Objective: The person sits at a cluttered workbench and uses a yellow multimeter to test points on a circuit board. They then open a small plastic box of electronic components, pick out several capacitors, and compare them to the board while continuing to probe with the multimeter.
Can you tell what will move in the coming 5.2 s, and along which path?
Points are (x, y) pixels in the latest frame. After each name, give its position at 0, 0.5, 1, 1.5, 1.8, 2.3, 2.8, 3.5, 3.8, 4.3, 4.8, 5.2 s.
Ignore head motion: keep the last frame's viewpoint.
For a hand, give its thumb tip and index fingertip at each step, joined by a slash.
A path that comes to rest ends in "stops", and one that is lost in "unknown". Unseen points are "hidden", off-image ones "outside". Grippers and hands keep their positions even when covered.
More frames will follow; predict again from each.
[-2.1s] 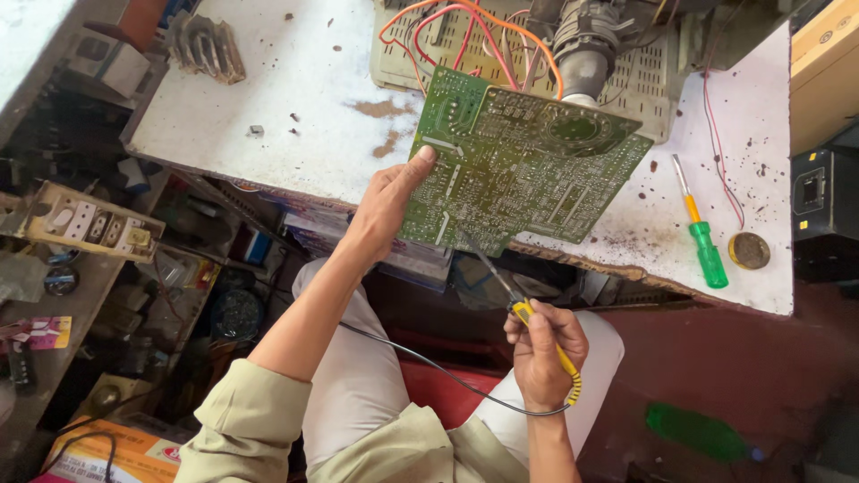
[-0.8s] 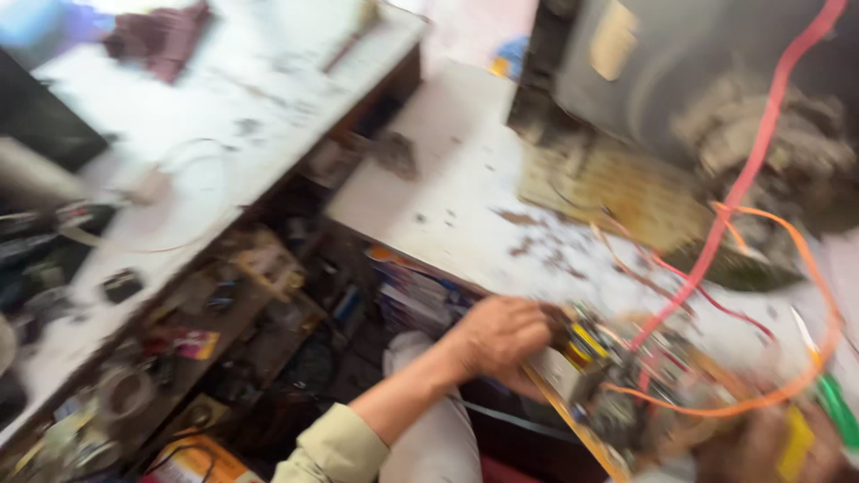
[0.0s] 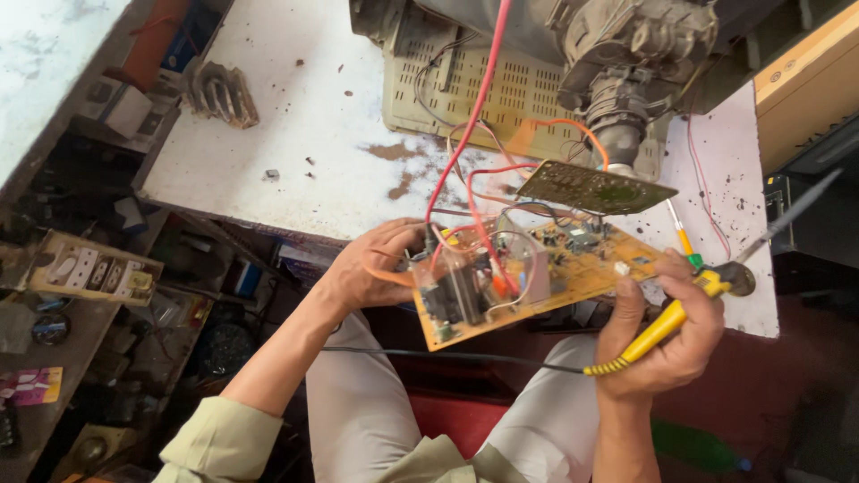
orange and green circuit board: (530, 268) (513, 254) (487, 236) (492, 232) (493, 225) (475, 210) stops
yellow soldering iron: (674, 317) (606, 290) (583, 274) (585, 273) (594, 270) (626, 319) (552, 333) (362, 367) (394, 339) (279, 255) (179, 190) (143, 151)
small dark capacitor: hidden hidden hidden hidden hidden (383, 169) (331, 215) (237, 172) (236, 164) (233, 151) stops
left hand: (435, 280)/(426, 242) (437, 273)/(440, 242) (408, 205)/(411, 183) (432, 200)/(427, 197) (439, 189)/(425, 185) (372, 163)/(378, 167) (314, 210)/(323, 213) (250, 164)/(249, 164) (250, 142)/(254, 138) (316, 408)/(328, 368) (113, 293)/(90, 281) (195, 357)/(167, 341)
right hand: (627, 286)/(663, 288) (585, 269)/(600, 265) (557, 253)/(577, 246) (561, 251)/(578, 247) (573, 251)/(587, 244) (615, 293)/(623, 288) (607, 354)/(598, 340) (341, 404)/(362, 364) (374, 379)/(389, 338) (263, 295)/(335, 216) (161, 173)/(175, 141) (168, 165)/(142, 134)

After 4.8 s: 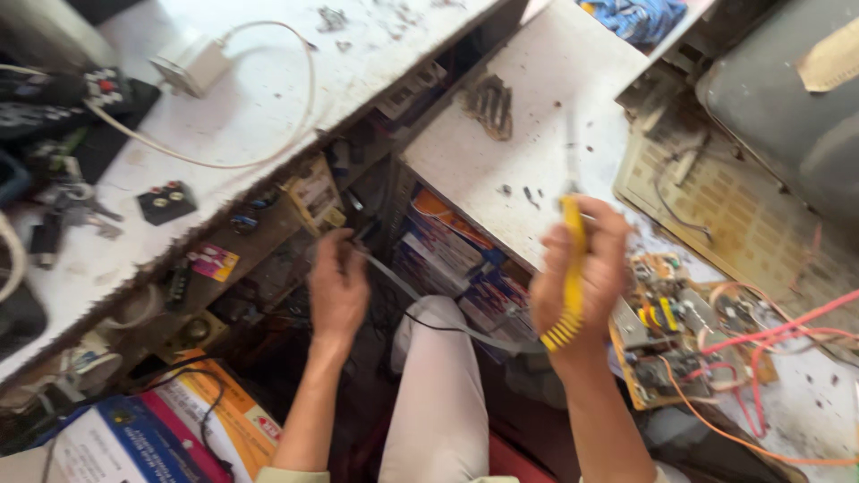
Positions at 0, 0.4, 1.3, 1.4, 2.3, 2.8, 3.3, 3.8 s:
yellow soldering iron: (574, 248) (454, 157) (464, 163) stops
small dark capacitor: (528, 193) (528, 193) (535, 229) (539, 239) (553, 280) (552, 280) (549, 277) (532, 205)
left hand: (361, 257)/(347, 237) (375, 335)/(352, 306) (436, 223)/(423, 202) (457, 200)/(433, 179) (544, 282)/(546, 270) (542, 286)/(544, 273) (539, 282)/(541, 269) (467, 195)/(445, 168)
right hand: (559, 225)/(578, 203) (460, 176)/(455, 143) (534, 234)/(539, 228) (539, 249)/(546, 242) (556, 291)/(560, 275) (556, 291)/(558, 276) (553, 287)/(555, 274) (534, 206)/(541, 192)

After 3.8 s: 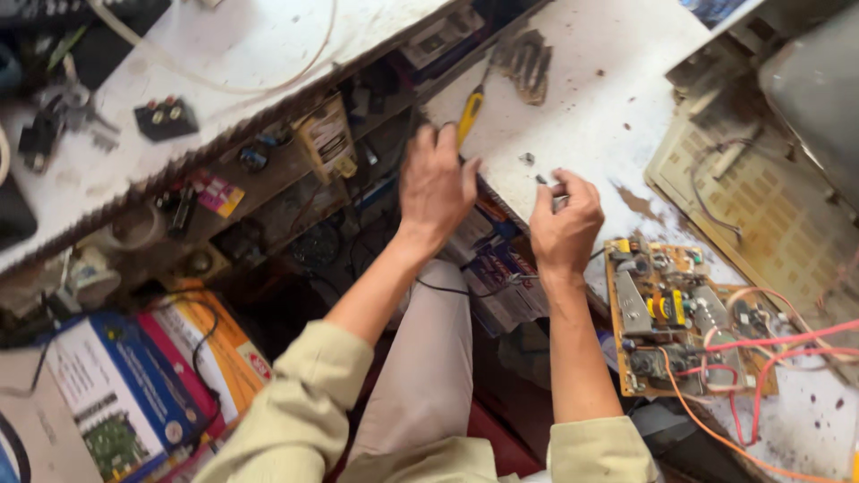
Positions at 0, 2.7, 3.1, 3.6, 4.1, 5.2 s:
clear plastic component box: hidden hidden (351, 279) (491, 433) outside outside
translucent plastic box lid: hidden hidden (350, 274) (492, 429) outside outside
right hand: (544, 181)/(555, 168) (524, 221)/(526, 217) (458, 281)/(469, 265) (568, 419)/(551, 365) outside outside

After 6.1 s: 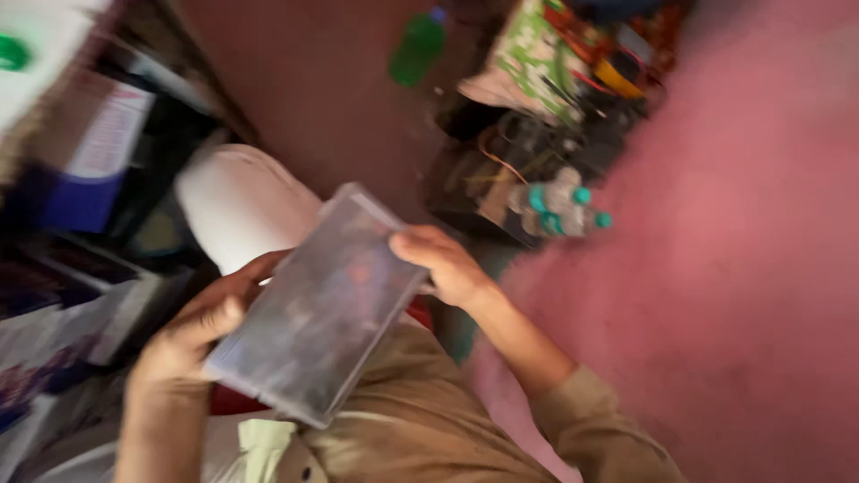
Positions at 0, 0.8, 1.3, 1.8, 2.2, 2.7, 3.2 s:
clear plastic component box: (322, 309) (345, 5) (384, 7) outside outside outside outside
translucent plastic box lid: (322, 305) outside outside outside outside outside hidden
green-handled screwdriver: (11, 54) outside outside outside outside stops
left hand: (221, 302)/(295, 260) (36, 37)/outside outside outside outside outside unknown
right hand: (400, 240)/(381, 249) outside outside outside outside outside outside

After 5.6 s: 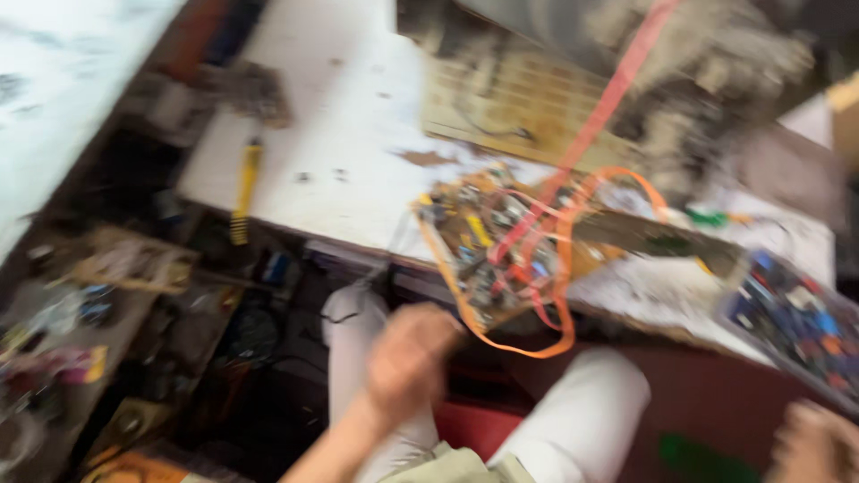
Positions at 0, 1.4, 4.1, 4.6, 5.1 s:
left hand: (434, 340)/(450, 325) (641, 421)/(648, 399) unknown

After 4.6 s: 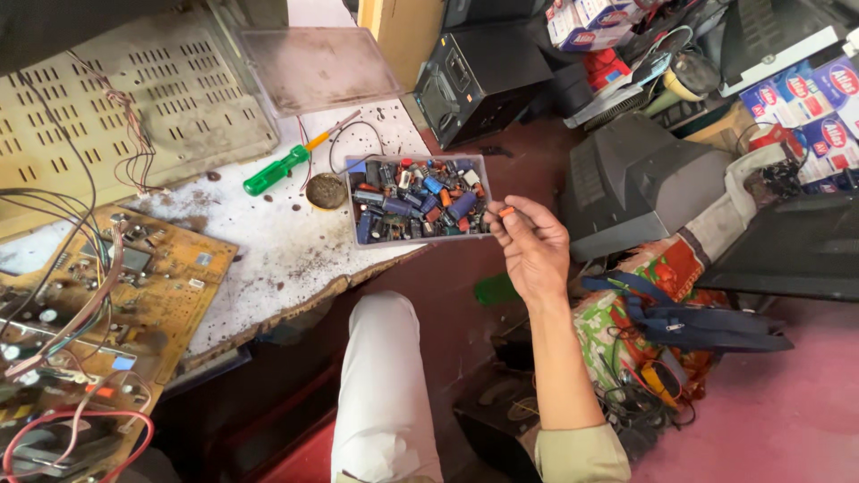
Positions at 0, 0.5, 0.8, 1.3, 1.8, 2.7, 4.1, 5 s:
right hand: (511, 214)/(510, 196) (518, 210)/(523, 193) (515, 212)/(521, 193) (491, 207)/(499, 186) (417, 183)/(413, 169) (415, 170)/(418, 162) (404, 170)/(400, 164) (404, 176)/(400, 168)

